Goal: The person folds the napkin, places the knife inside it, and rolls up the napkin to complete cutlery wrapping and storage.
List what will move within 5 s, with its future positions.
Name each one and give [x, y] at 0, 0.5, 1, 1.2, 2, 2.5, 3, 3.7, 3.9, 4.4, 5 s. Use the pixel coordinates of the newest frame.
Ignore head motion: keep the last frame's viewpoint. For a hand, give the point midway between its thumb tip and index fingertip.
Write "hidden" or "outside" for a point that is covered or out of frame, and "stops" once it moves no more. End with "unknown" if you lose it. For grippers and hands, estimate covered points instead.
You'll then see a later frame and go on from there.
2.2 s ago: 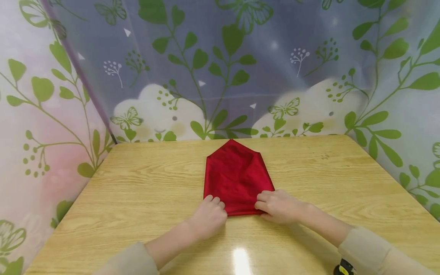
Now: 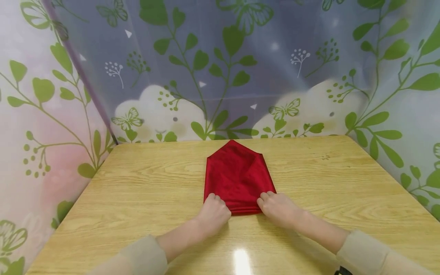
left hand: [217, 211] [215, 208] [215, 207] [214, 207] [215, 204] [215, 203] [215, 200] [213, 198] [214, 196] [215, 201] [217, 200]
right hand: [264, 203] [265, 203] [265, 204] [264, 203] [262, 200] [262, 198] [261, 195] [262, 193] [262, 193] [262, 193] [260, 200]

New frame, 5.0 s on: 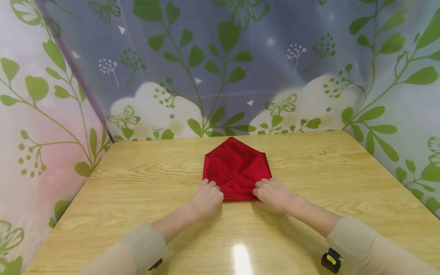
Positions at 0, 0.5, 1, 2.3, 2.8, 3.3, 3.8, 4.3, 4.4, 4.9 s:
right hand: [257, 196] [257, 196] [257, 195] [255, 189] stops

